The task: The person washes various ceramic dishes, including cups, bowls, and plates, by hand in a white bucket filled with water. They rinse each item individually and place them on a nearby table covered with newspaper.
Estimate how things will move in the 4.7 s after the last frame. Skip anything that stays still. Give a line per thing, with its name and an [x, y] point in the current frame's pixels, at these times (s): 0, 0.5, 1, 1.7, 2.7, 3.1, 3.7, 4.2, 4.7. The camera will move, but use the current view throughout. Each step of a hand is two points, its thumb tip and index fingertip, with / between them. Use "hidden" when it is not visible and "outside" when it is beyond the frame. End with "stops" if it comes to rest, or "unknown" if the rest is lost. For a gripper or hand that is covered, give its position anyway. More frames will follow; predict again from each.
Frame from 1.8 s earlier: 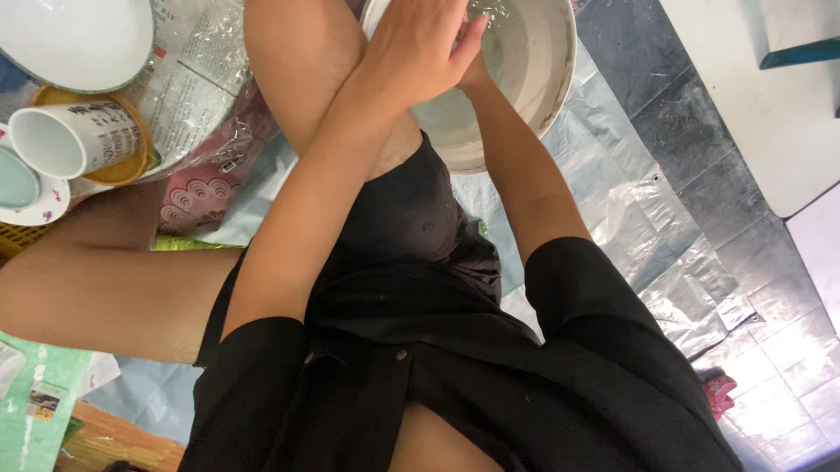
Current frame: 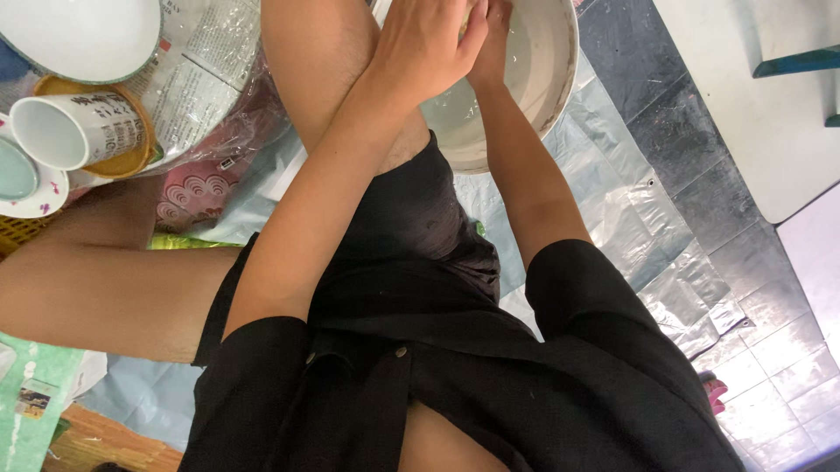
right hand: [456, 20]/outside [449, 39]/[451, 39] [441, 47]/[446, 32] [446, 36]/[441, 31] [443, 54]/[451, 61] [441, 54]/[452, 46] [440, 45]/[450, 45] [443, 45]/[450, 50] [444, 33]/[452, 18]

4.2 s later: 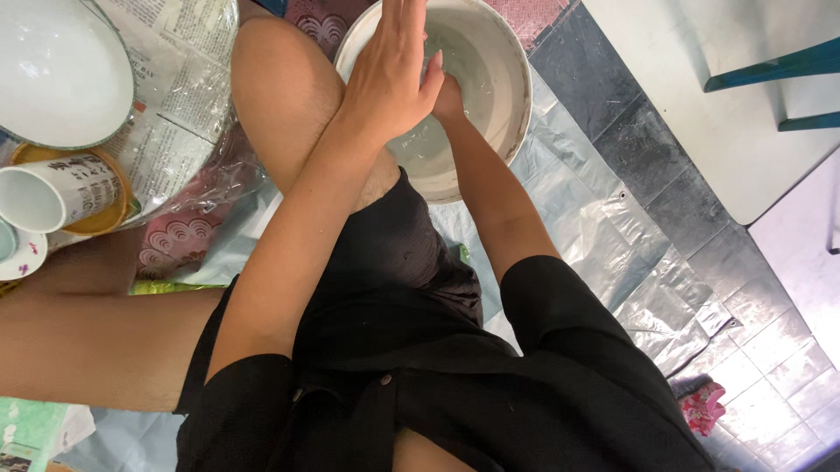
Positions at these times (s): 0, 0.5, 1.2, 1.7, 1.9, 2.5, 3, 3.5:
small tan cup with white interior: hidden [437, 69] [490, 99] [473, 112] [469, 113] [481, 102] outside [84, 91]
left hand: [435, 59]/outside [422, 61]/outside [434, 70]/[447, 23] [447, 93]/[458, 52] [451, 91]/[461, 51] [439, 89]/[441, 50] [289, 215]/[272, 174] [261, 235]/[248, 203]
right hand: [415, 78]/[422, 81] [413, 68]/[421, 54] [495, 92]/[515, 83] [473, 102]/[485, 97] [470, 106]/[483, 97] [466, 105]/[482, 89] outside [68, 52]/[57, 23]

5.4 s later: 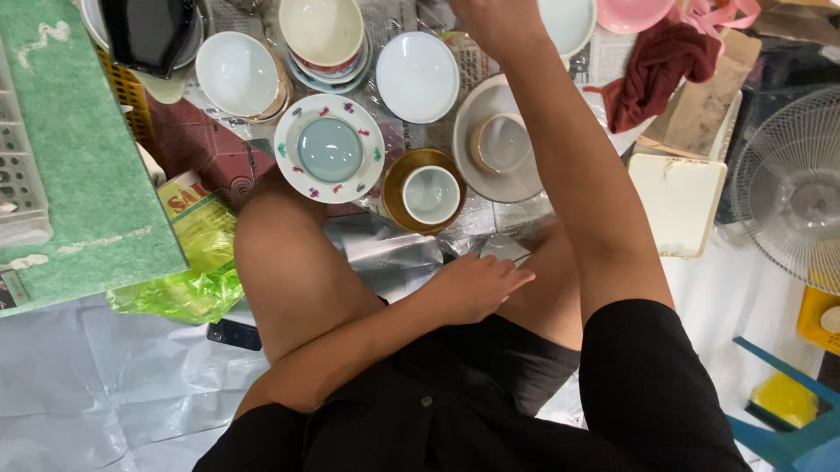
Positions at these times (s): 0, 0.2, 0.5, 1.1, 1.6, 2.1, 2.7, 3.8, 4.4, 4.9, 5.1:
blue and white patterned cup: hidden [468, 21] [588, 183] [658, 164] [589, 147] stops
small white saucer-like lid: [567, 22] [567, 22] [567, 22] [567, 22] [567, 22] [567, 22] [533, 21] hidden [520, 256] [549, 240] [648, 273]
left hand: [504, 299]/[531, 272] [507, 295]/[534, 268] [497, 301]/[524, 280] [497, 307]/[519, 292] [495, 315]/[517, 302] [494, 326]/[514, 313] [494, 325]/[518, 301] [521, 315]/[542, 292] [480, 255]/[488, 259] [526, 285]/[520, 270] [529, 305]/[536, 284]

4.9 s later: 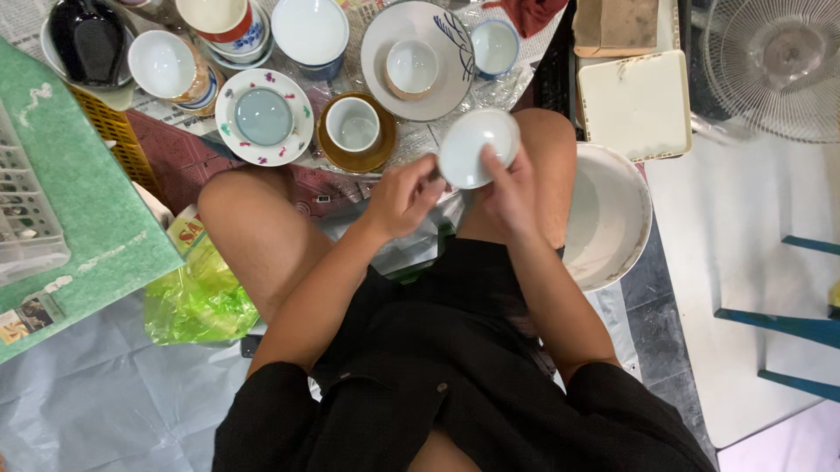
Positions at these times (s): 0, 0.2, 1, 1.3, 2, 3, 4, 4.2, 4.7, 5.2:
small white saucer-like lid: [478, 148] [598, 160] [547, 196] [537, 200] [548, 182] [533, 192] [541, 188] [547, 184] [531, 188] [542, 185]
left hand: [445, 183]/[444, 175] [458, 205]/[462, 185] [452, 172]/[451, 163] [517, 212]/[522, 195] [593, 191]/[609, 184] [604, 205]/[616, 190] [603, 192]/[613, 195] [604, 193]/[613, 196] [602, 200]/[612, 197] [600, 206]/[612, 198]
right hand: [493, 149]/[492, 129] [613, 153]/[600, 139] [556, 197]/[556, 195] [548, 197]/[548, 197] [547, 191]/[552, 186] [549, 190]/[542, 191] [557, 178]/[536, 174] [565, 177]/[545, 172] [529, 194]/[537, 186] [539, 193]/[545, 183]

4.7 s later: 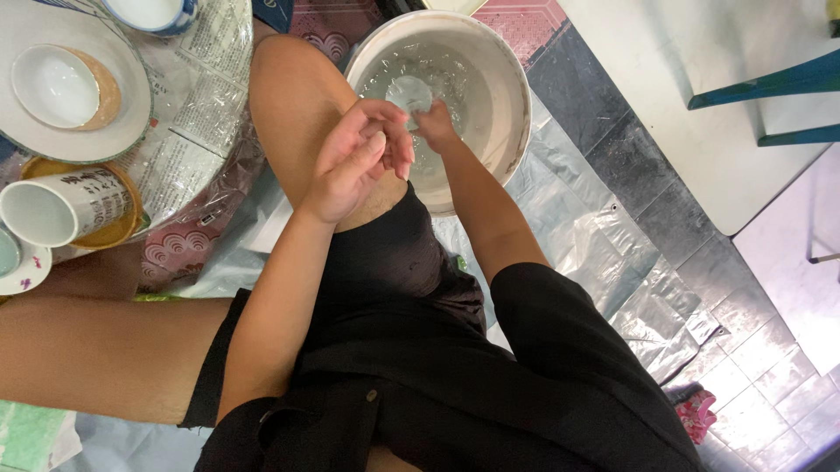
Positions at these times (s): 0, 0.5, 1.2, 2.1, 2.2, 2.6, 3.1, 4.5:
small white saucer-like lid: [409, 98] [414, 89] [405, 95] [403, 86] [401, 89] [407, 98] [405, 82] [442, 73]
right hand: [411, 107]/[417, 89] [417, 101]/[418, 84] [407, 101]/[415, 95] [410, 82]/[399, 87] [407, 86]/[404, 83] [413, 97]/[419, 87] [418, 88]/[419, 69] [451, 90]/[451, 74]

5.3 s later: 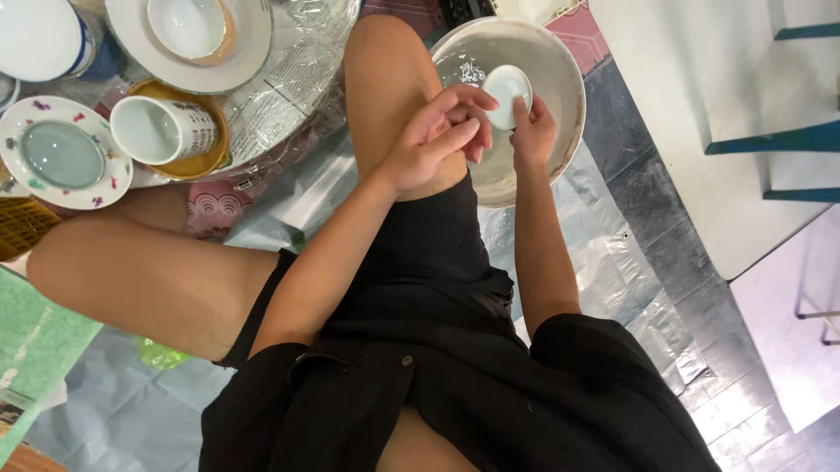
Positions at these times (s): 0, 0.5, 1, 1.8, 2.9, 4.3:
small white saucer-like lid: [505, 96] [511, 11] outside [213, 22] [205, 21] [205, 21]
left hand: [469, 124]/[489, 107] [351, 168]/[358, 141] [328, 195]/[316, 171] [333, 205]/[320, 176] [323, 205]/[315, 169] [289, 211]/[285, 184]
right hand: [518, 101]/[516, 96] [517, 17]/[522, 3] outside outside outside outside

